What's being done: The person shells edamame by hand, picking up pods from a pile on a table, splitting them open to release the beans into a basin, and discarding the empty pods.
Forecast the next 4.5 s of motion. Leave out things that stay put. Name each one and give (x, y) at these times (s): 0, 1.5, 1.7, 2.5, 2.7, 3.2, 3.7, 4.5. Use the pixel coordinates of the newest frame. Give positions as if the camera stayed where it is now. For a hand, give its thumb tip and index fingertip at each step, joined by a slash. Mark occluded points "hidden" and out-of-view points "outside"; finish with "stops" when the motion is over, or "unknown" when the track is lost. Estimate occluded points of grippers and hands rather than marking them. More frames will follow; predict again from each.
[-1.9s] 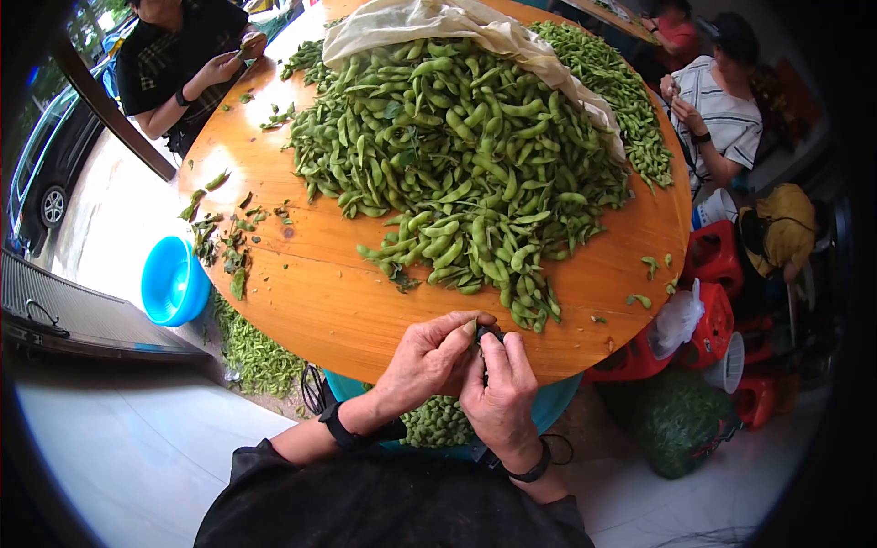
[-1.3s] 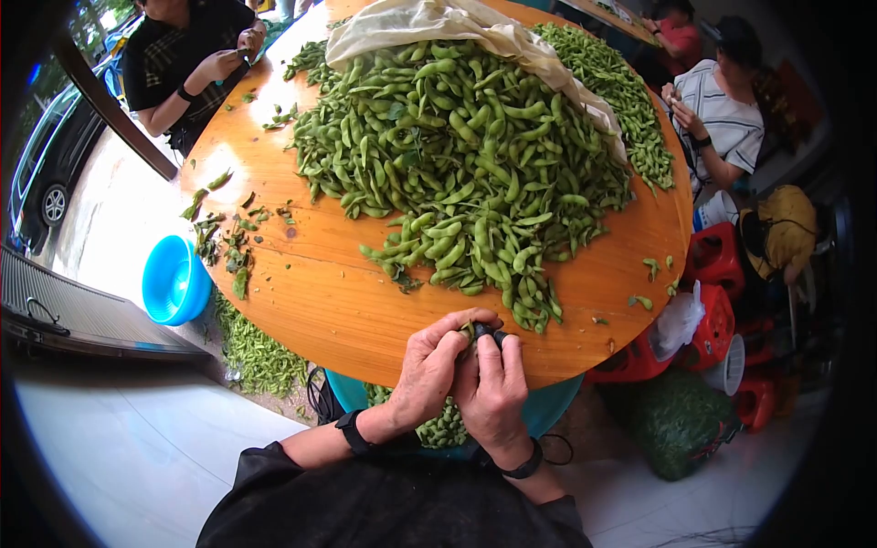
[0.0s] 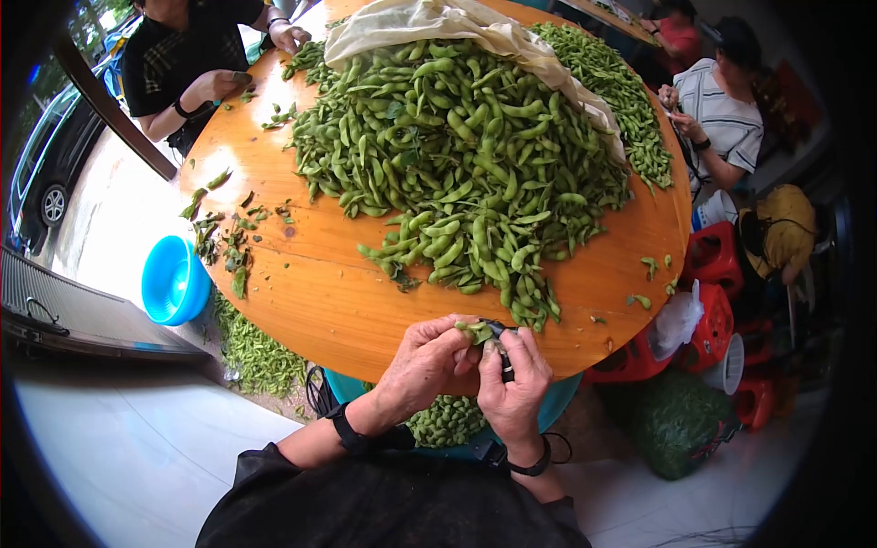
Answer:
green edamame pod: hidden (405, 283) (451, 341) (475, 371) (482, 349) (479, 357) (596, 400) hidden
left hand: (469, 332)/(485, 331) (392, 291)/(393, 278) (445, 354)/(448, 347) (463, 368)/(459, 374) (467, 347)/(450, 335) (472, 362)/(461, 364) (473, 376)/(484, 363) (465, 318)/(464, 310)
right hand: (490, 350)/(495, 336) (557, 368)/(558, 354) (480, 357)/(475, 339) (491, 370)/(480, 354) (491, 359)/(489, 342) (483, 366)/(485, 352) (607, 411)/(607, 395) (505, 348)/(502, 329)

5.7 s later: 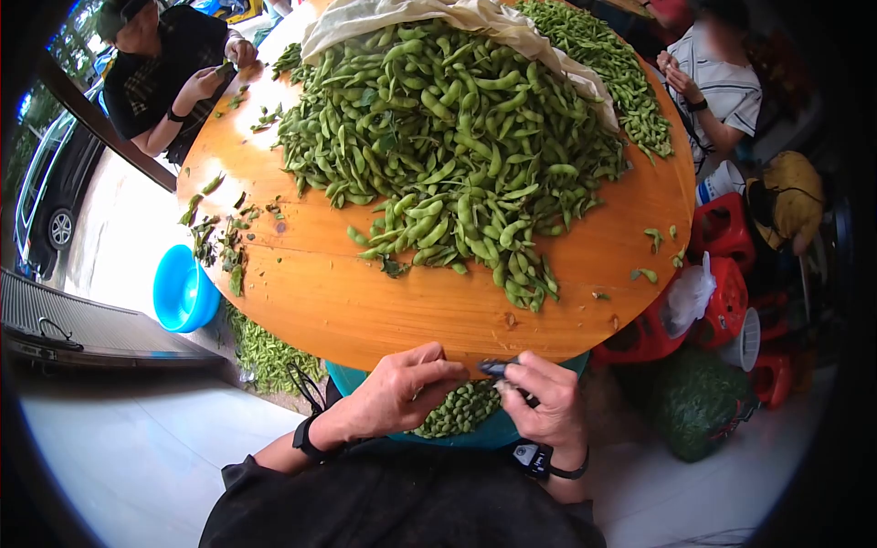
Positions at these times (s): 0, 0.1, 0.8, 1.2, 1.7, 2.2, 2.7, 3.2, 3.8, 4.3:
green edamame pod: (486, 382) (521, 381) (563, 329) hidden hidden hidden hidden hidden hidden hidden
green edamame pod: (459, 267) (459, 267) (459, 267) (457, 259) (487, 322) (479, 334) (478, 349) (547, 358) hidden hidden
left hand: (448, 388)/(469, 363) (436, 401)/(459, 384) (512, 361)/(536, 322) (454, 278)/(462, 258) (480, 328)/(484, 322) (471, 337)/(462, 311) (465, 340)/(472, 313) (442, 401)/(448, 392) (470, 377)/(473, 360) (414, 259)/(414, 248)
right hand: (506, 381)/(503, 369) (519, 383)/(518, 372) (561, 330)/(562, 322) (672, 348)/(678, 343) (516, 349)/(506, 327) (488, 347)/(475, 331) (487, 357)/(485, 343) (546, 361)/(545, 347) (489, 363)/(498, 352) (642, 341)/(650, 333)

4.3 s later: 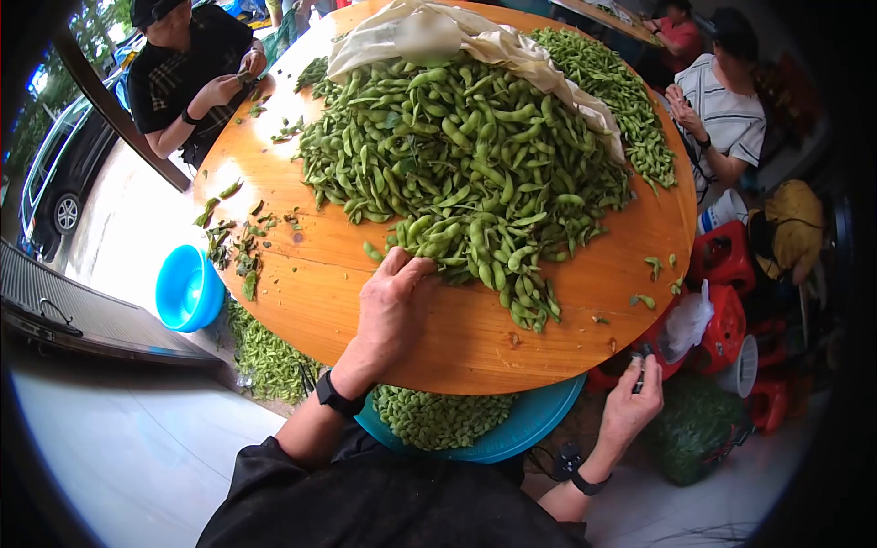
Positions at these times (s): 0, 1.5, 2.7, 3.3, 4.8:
green edamame pod: hidden (494, 362) (541, 396) (564, 378) hidden
left hand: (427, 277)/(427, 267) (485, 360)/(480, 359) (457, 403)/(457, 399) (511, 422)/(513, 355) (346, 257)/(355, 241)
right hand: (638, 363)/(645, 355) (504, 370)/(497, 360) (540, 400)/(543, 387) (563, 379)/(559, 371) (541, 363)/(537, 355)

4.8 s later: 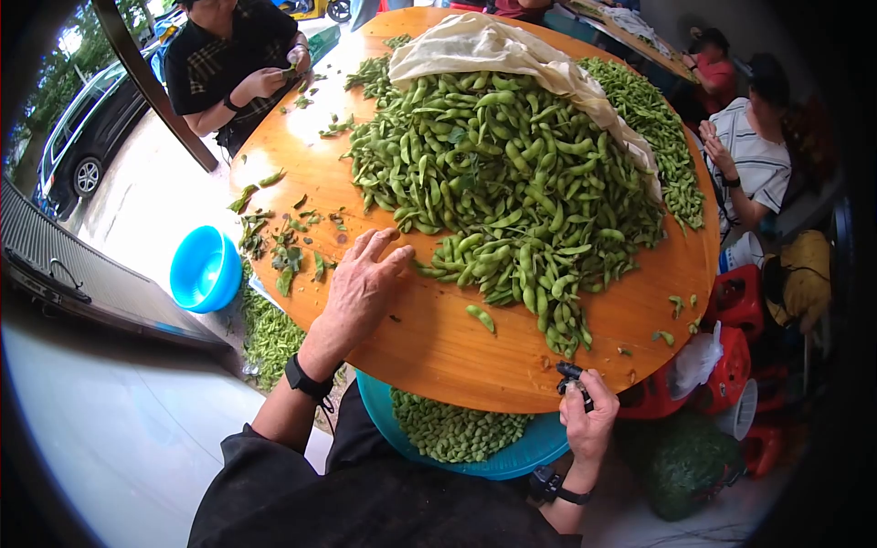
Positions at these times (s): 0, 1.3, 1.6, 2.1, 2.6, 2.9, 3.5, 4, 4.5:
green edamame pod: hidden (516, 369) (525, 380) (524, 360) (517, 358) (513, 356) (609, 432) hidden hidden
green edamame pod: (481, 318) (481, 318) (481, 318) (481, 318) (481, 318) (481, 318) (481, 318) (523, 361) (519, 365)
left hand: (394, 265)/(407, 250) (500, 377)/(497, 373) (509, 389)/(505, 378) (519, 373)/(510, 367) (511, 350)/(506, 367) (517, 360)/(523, 365) (477, 360)/(507, 338) (514, 365)/(512, 363) (509, 348)/(506, 367)
right hand: (569, 387)/(566, 379) (526, 382)/(515, 363) (541, 379)/(531, 365) (532, 371)/(530, 360) (533, 366)/(528, 356) (522, 375)/(529, 359) (629, 436)/(632, 422) (541, 377)/(534, 366) (538, 368)/(530, 360)

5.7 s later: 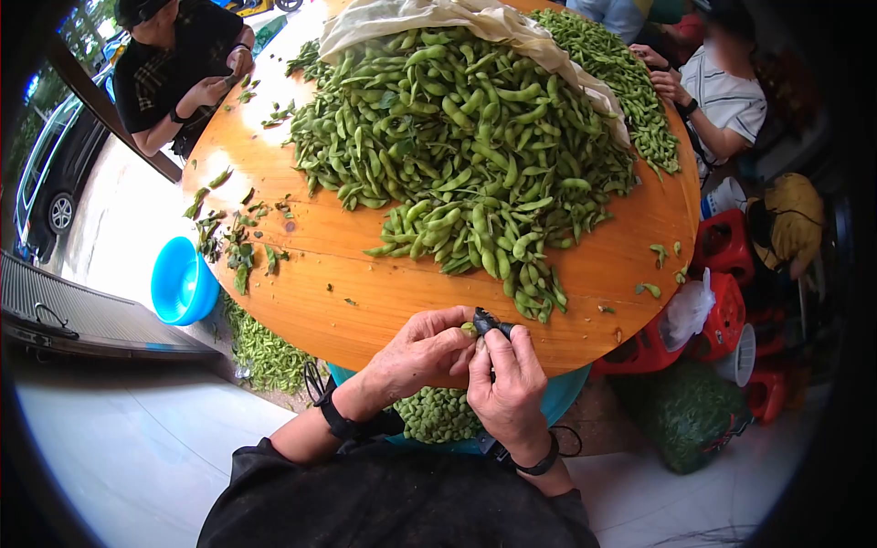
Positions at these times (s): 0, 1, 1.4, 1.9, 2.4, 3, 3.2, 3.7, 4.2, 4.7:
green edamame pod: hidden hidden (402, 268) (467, 322) (479, 353) (481, 334) (479, 334) (635, 403) hidden hidden
green edamame pod: hidden hidden hidden hidden hidden hidden hidden hidden (526, 305) (526, 337)
left hand: (473, 326)/(489, 330) (392, 278)/(401, 258) (395, 278)/(386, 272) (453, 334)/(447, 328) (472, 367)/(478, 338) (476, 341)/(496, 322) (472, 343)/(496, 318) (502, 389)/(521, 372) (521, 322)/(520, 305) (509, 345)/(507, 320)
right hand: (486, 344)/(487, 326) (664, 381)/(668, 362) (532, 344)/(529, 328) (473, 340)/(457, 320) (484, 364)/(478, 351) (488, 349)/(492, 335) (487, 353)/(492, 339) (640, 404)/(647, 388) (587, 378)/(590, 363) (527, 355)/(515, 338)

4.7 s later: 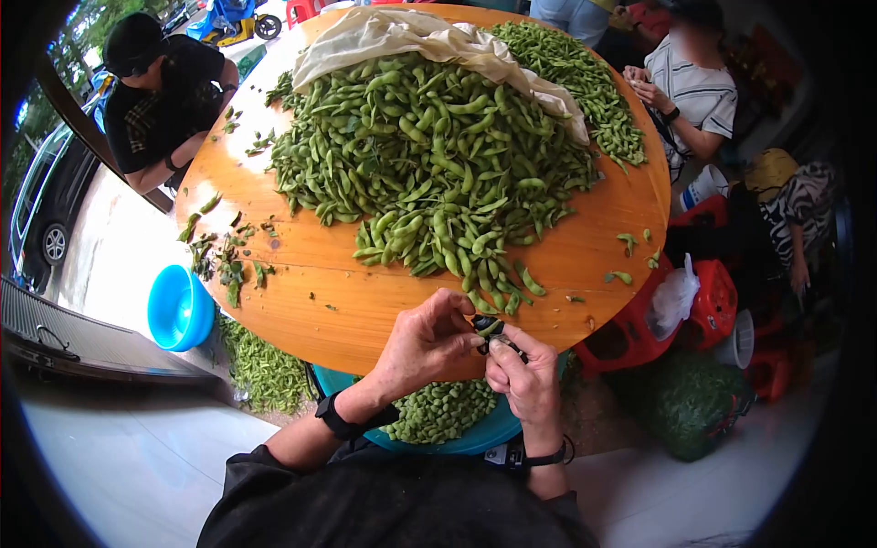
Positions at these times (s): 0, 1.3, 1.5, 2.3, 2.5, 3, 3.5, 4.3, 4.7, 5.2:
green edamame pod: (491, 327) (448, 323) (587, 357) hidden hidden hidden hidden hidden hidden hidden
green edamame pod: hidden hidden hidden (481, 321) (478, 336) (469, 339) (468, 340) (466, 338) (461, 342) (465, 345)
left hand: (475, 335)/(471, 312) (418, 333)/(447, 305) (409, 395)/(440, 383) (475, 332)/(473, 323) (467, 339)/(466, 334) (455, 323)/(454, 346) (467, 355)/(467, 330) (459, 338)/(459, 358) (457, 344)/(471, 358) (460, 344)/(457, 357)
right hand: (493, 344)/(481, 329) (459, 333)/(461, 320) (591, 368)/(590, 363) (510, 354)/(505, 336) (485, 350)/(478, 331) (481, 345)/(472, 332) (474, 353)/(474, 342) (477, 350)/(476, 334) (472, 359)/(476, 346) (474, 356)/(484, 347)

